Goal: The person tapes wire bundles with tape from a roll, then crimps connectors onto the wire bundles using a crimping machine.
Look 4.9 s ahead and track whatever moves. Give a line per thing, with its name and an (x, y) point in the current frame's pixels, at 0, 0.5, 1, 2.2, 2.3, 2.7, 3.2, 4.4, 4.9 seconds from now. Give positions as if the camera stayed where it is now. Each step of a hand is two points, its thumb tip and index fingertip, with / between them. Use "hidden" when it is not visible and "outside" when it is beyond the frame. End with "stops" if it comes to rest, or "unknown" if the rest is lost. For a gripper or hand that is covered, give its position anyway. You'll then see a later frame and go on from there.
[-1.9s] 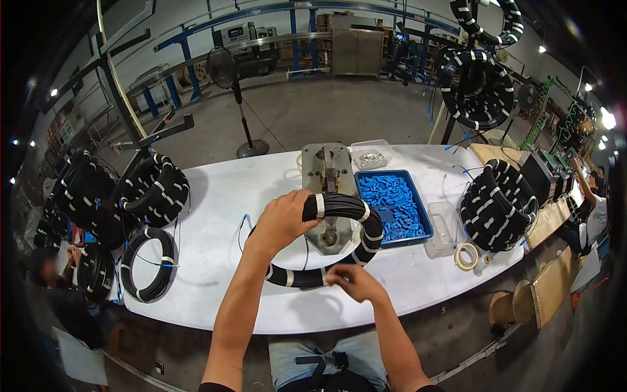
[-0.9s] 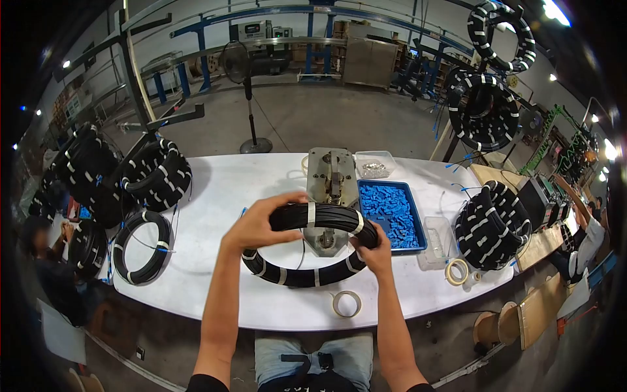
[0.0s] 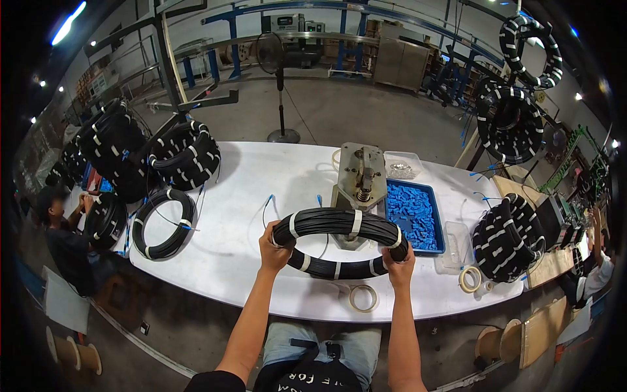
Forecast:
black cable coil with many white tape bands: (339, 243) (337, 244) (327, 245) (381, 230) (391, 243) (438, 256) (522, 154) (527, 59) (525, 59)
left hand: (295, 237)/(286, 224) (292, 237)/(283, 231) (283, 244)/(280, 232) (331, 294)/(318, 259) (346, 298)/(333, 263) (407, 279)/(402, 252) (512, 142)/(506, 123) (519, 49)/(519, 52) (538, 39)/(525, 26)
right hand: (382, 249)/(393, 238) (378, 250)/(388, 239) (367, 259)/(372, 255) (431, 318)/(439, 300) (437, 323)/(443, 309) (466, 322)/(475, 312) (559, 191)/(562, 188) (552, 83)/(553, 83) (550, 83)/(550, 84)

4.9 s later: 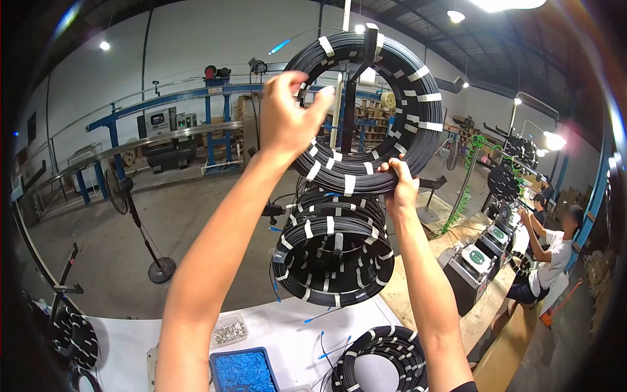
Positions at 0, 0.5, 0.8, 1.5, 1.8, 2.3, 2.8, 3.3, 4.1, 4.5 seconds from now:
black cable coil with many white tape bands: (362, 114) (358, 113) (354, 110) (351, 108) (348, 105) (348, 105) hidden hidden hidden hidden
left hand: (332, 93)/(299, 78) (383, 50)/(364, 50) (385, 38)/(366, 44) (379, 51)/(366, 45) (364, 118)/(355, 122) outside outside outside outside outside
right hand: (395, 160)/(399, 156) (396, 157)/(401, 157) (390, 154)/(395, 154) (381, 146)/(387, 153) (388, 181)/(396, 183) outside outside outside outside outside

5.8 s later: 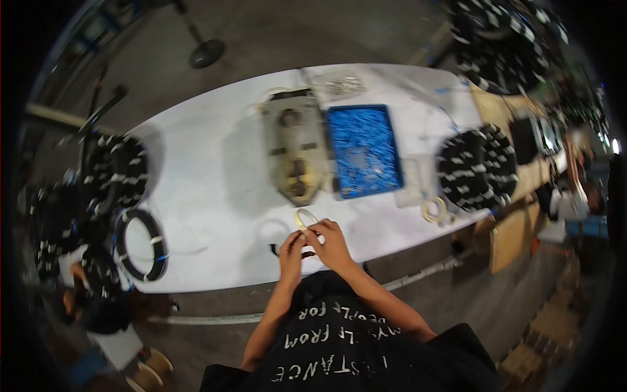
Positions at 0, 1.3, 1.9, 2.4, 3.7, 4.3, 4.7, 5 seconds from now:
thin roll of masking tape: (307, 221) (435, 210) stops
black cable coil with few tape bands and blue connectors: (141, 245) (141, 245) (141, 245) (141, 245) (142, 245) (184, 257) (221, 262) (240, 260)
left hand: (301, 236)/(305, 231) (432, 223)/(422, 203) (331, 238)/(329, 235) (226, 269)/(229, 265) (130, 266)/(126, 270) (177, 281)/(171, 287) (214, 289)/(209, 296) (198, 268)/(199, 265)
right hand: (308, 233)/(309, 230) (435, 225)/(440, 221) (363, 231)/(362, 229) (251, 247)/(251, 243) (149, 225)/(149, 207) (190, 230)/(185, 213) (228, 231)/(219, 216) (257, 229)/(250, 213)

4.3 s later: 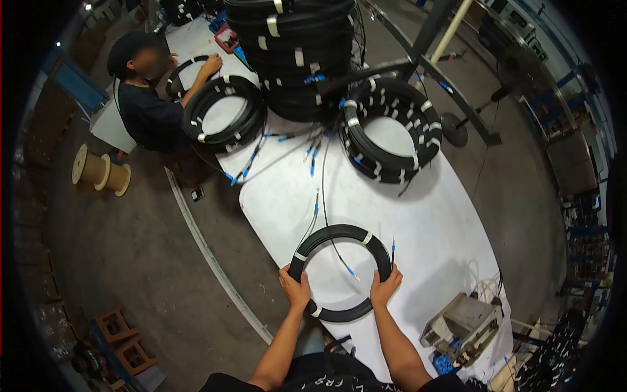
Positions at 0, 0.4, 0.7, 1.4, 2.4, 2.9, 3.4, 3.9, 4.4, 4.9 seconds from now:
black cable coil with few tape bands and blue connectors: (340, 273) (356, 315) (370, 332) (380, 333) (377, 352) (381, 368) (387, 365) stops
left hand: (304, 273)/(289, 266) (324, 321)/(309, 316) (347, 303)/(346, 299) (377, 298)/(376, 294) (392, 324)/(391, 321) (410, 349)/(410, 345) (420, 348)/(421, 346) (421, 344)/(423, 344) stops
right hand: (376, 273)/(394, 264) (390, 310)/(403, 299) (400, 330)/(413, 321) (407, 330)/(421, 318) (403, 352)/(417, 345) (401, 373)/(419, 370) (399, 375)/(416, 377) (401, 374)/(416, 374) (408, 370)/(427, 372) (430, 354)/(429, 352)

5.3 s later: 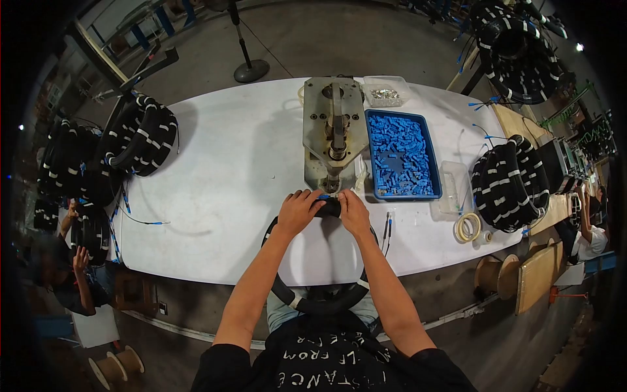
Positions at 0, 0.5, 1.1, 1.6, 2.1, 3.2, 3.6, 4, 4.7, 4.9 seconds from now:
left hand: (323, 203)/(321, 193) (321, 196)/(322, 191) (320, 190)/(317, 189) stops

